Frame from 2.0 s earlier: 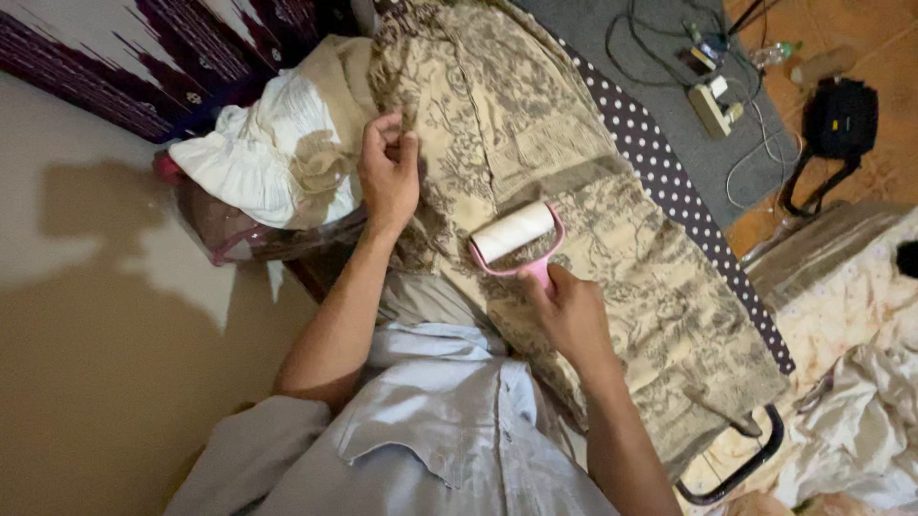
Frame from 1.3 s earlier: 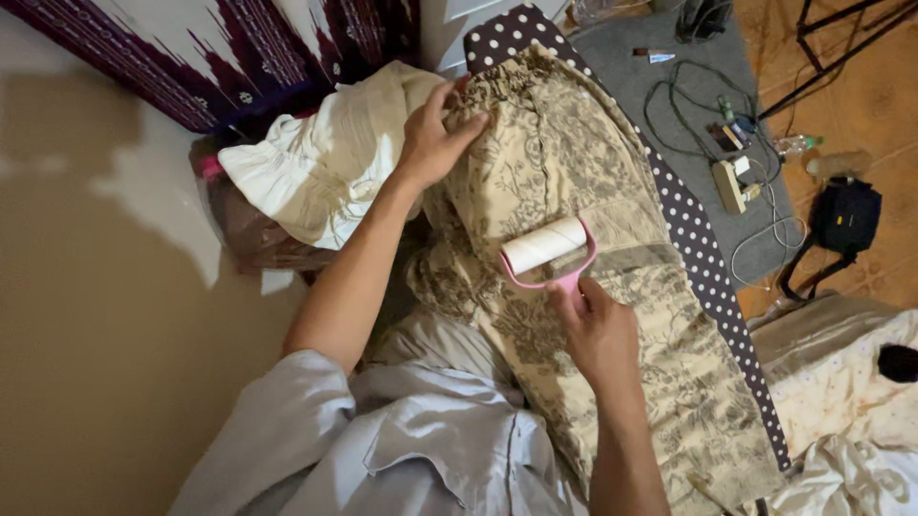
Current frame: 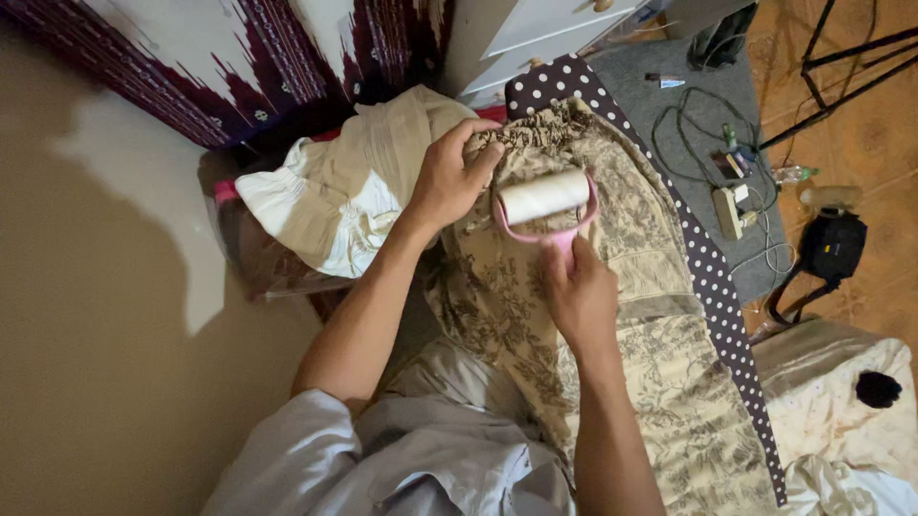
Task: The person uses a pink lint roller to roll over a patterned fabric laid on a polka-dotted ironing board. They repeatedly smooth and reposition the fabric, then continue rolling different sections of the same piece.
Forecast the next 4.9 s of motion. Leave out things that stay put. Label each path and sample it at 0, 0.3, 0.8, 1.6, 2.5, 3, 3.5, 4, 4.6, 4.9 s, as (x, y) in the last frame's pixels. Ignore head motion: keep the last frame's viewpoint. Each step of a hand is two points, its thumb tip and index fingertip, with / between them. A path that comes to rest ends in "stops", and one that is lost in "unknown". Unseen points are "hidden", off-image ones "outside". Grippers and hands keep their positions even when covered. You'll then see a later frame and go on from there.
pink lint roller: (548, 212) (552, 224) (552, 216) (538, 286) (561, 447) (555, 465) (604, 495) (614, 377) (641, 411) (636, 358)
beige floral patterned trousers: (617, 322) (624, 325) (620, 320) (568, 343) (568, 343) (568, 343) (568, 343) (568, 343) (568, 343) (533, 343)
left hand: (499, 148)/(495, 132) (503, 147)/(494, 125) (490, 143)/(492, 122) (495, 186)/(496, 163) (546, 324)/(558, 286) (561, 378)/(576, 338) (564, 379)/(579, 343) (562, 343)/(574, 310) (612, 303)/(628, 288) (624, 287)/(632, 276)
right hand: (550, 242)/(561, 263) (555, 257)/(563, 279) (553, 245)/(559, 261) (536, 319)/(548, 330) (568, 486)/(577, 486) (558, 506)/(570, 488) outside (617, 411)/(619, 408) (648, 445)/(655, 436) (641, 395)/(649, 387)

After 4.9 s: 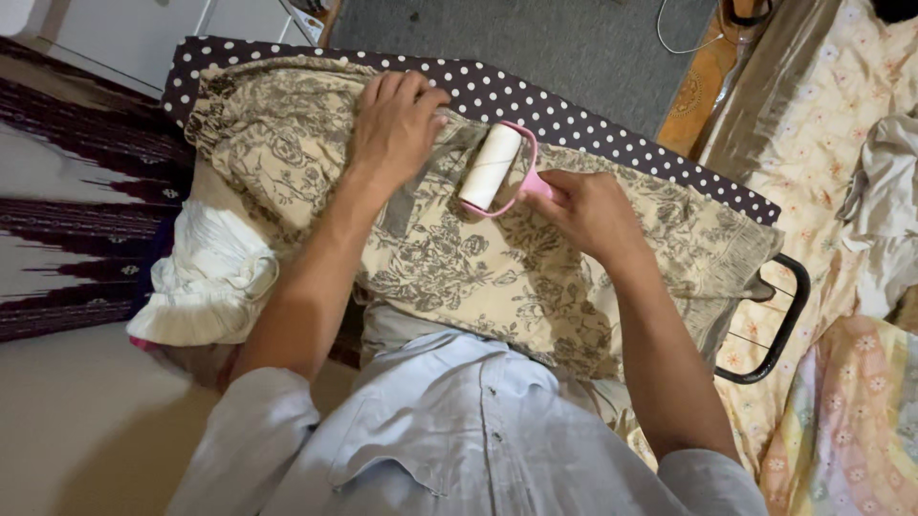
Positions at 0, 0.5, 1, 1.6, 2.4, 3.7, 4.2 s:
pink lint roller: (502, 171) (550, 176) (476, 146) (445, 149) (535, 190) (552, 170) (530, 155)
left hand: (438, 123)/(438, 106) (411, 67)/(411, 70) (416, 93)/(411, 81) (395, 178)/(393, 154) (433, 190)/(424, 160) (459, 193)/(439, 153) (457, 190)/(435, 149)
right hand: (527, 198)/(541, 181) (580, 199)/(589, 182) (502, 171)/(508, 162) (471, 174)/(486, 171) (567, 217)/(573, 205) (584, 191)/(592, 181) (562, 174)/(567, 163)

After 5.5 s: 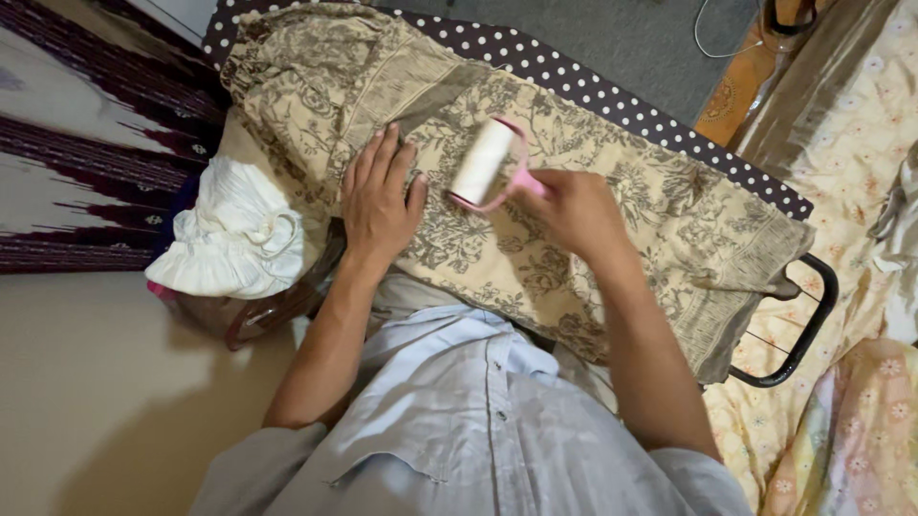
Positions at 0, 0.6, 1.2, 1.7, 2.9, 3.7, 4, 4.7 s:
pink lint roller: (493, 168) (487, 177) (566, 229) (441, 223) (537, 285) (458, 243) (402, 215) (477, 162)
beige floral patterned trousers: (495, 201) (495, 201) (495, 201) (495, 201) (495, 201) (495, 201) (490, 174) (477, 198)
left hand: (420, 179)/(410, 143) (403, 174)/(396, 139) (416, 179)/(401, 142) (380, 211)/(388, 188) (435, 231)/(431, 199) (349, 186)/(331, 156) (335, 161)/(325, 157) (355, 117)/(325, 80)
right hand: (516, 193)/(530, 182) (513, 198)/(522, 188) (586, 259)/(604, 243) (461, 245)/(471, 222) (558, 310)/(569, 293) (479, 270)/(500, 264) (422, 239)/(448, 240) (494, 189)/(512, 189)

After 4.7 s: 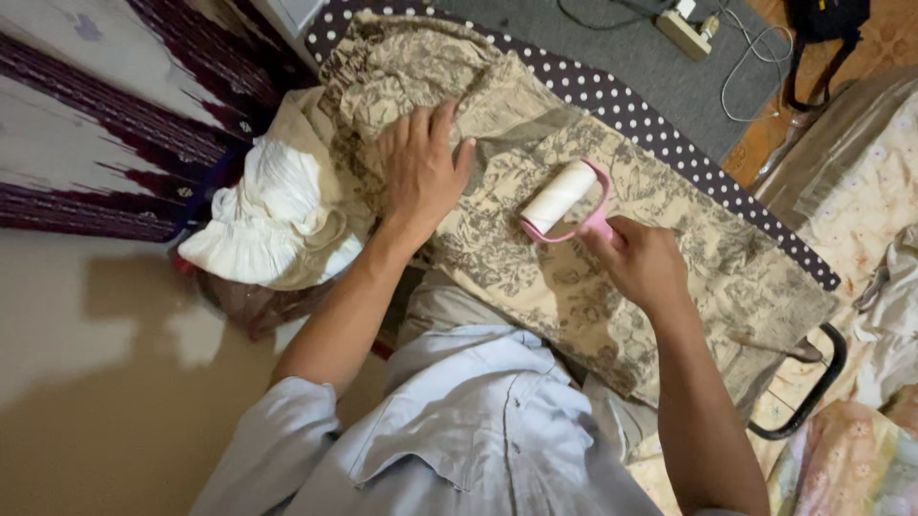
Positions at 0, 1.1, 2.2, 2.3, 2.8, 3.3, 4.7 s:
pink lint roller: (569, 205) (520, 155) (599, 191) (626, 222) (748, 342) (800, 453) (802, 452)
left hand: (467, 145)/(448, 106) (450, 125)/(440, 120) (457, 128)/(439, 117) (460, 131)/(442, 116) (675, 337)/(682, 316) (807, 481)/(830, 468) (719, 314)/(726, 307)
right hand: (585, 234)/(597, 235) (541, 183)/(563, 197) (627, 217)/(635, 213) (655, 249)/(660, 243) (755, 389)/(774, 374) (811, 493)/(821, 493) (806, 408)/(860, 416)

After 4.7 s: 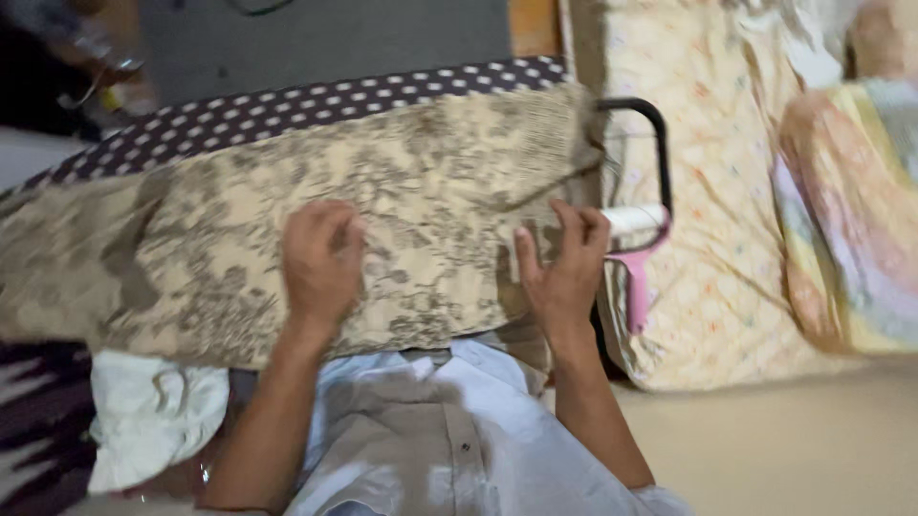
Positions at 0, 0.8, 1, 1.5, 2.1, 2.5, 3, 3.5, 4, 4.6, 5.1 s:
beige floral patterned trousers: (301, 236) (334, 245) (322, 226) (330, 167) (326, 123) (275, 134) (241, 141) (241, 152) (276, 159) (281, 166) (318, 182)
left hand: (357, 226)/(352, 218) (118, 258)/(93, 249) (119, 209)/(92, 196) (150, 67)/(137, 59) (184, 10)/outside (142, 229)/(113, 221) (137, 337)/(121, 329) (187, 316)/(185, 315) (219, 320)/(212, 317) (198, 264)/(210, 256) (245, 263)/(231, 263)
right hand: (521, 230)/(557, 200) (368, 199)/(382, 200) (369, 149)/(384, 151) (409, 34)/(421, 40) (400, 3)/(413, 2) (302, 114)/(310, 92) (156, 302)/(177, 291) (245, 274)/(243, 287) (272, 227)/(272, 226) (302, 269)/(302, 261) (350, 208)/(348, 196)

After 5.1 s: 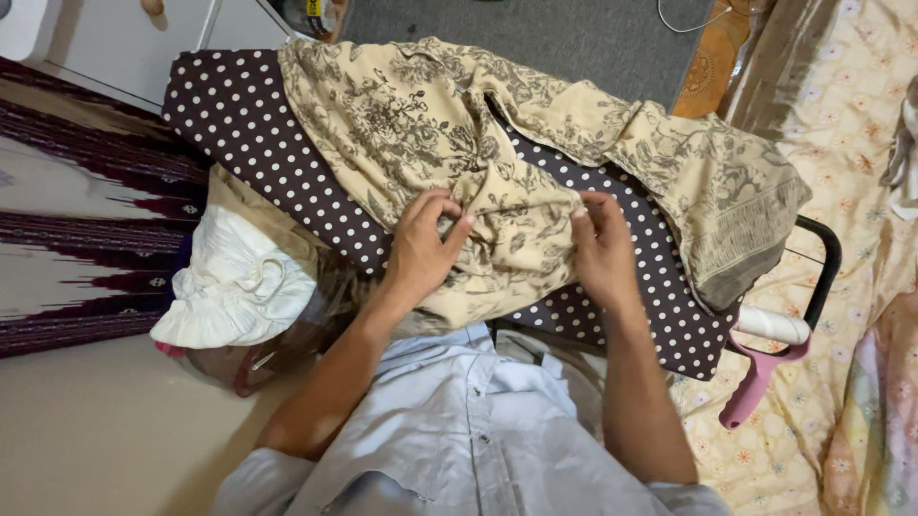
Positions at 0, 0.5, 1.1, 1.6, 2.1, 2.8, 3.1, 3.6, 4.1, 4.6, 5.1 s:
beige floral patterned trousers: (502, 165) (522, 176) (547, 172) (551, 179) (555, 181) (549, 188) (549, 178) (544, 171) (538, 168) (540, 184) (530, 191)
left hand: (471, 219)/(455, 213) (507, 269)/(484, 245) (570, 272)/(561, 263) (583, 261)/(576, 230) (555, 263)/(550, 241) (583, 320)/(605, 309) (612, 323)/(635, 311) (613, 282)/(628, 265) (612, 280)/(614, 259) (562, 275)/(555, 266) (511, 252)/(496, 244)
right hand: (576, 212)/(574, 199) (586, 250)/(621, 217) (585, 309)/(650, 252) (646, 328)/(678, 279) (629, 307)/(646, 291) (624, 363)/(648, 364) (613, 353)/(632, 349) (644, 337)/(681, 327) (663, 324)/(671, 311) (704, 333)/(740, 324) (657, 314)/(683, 306)

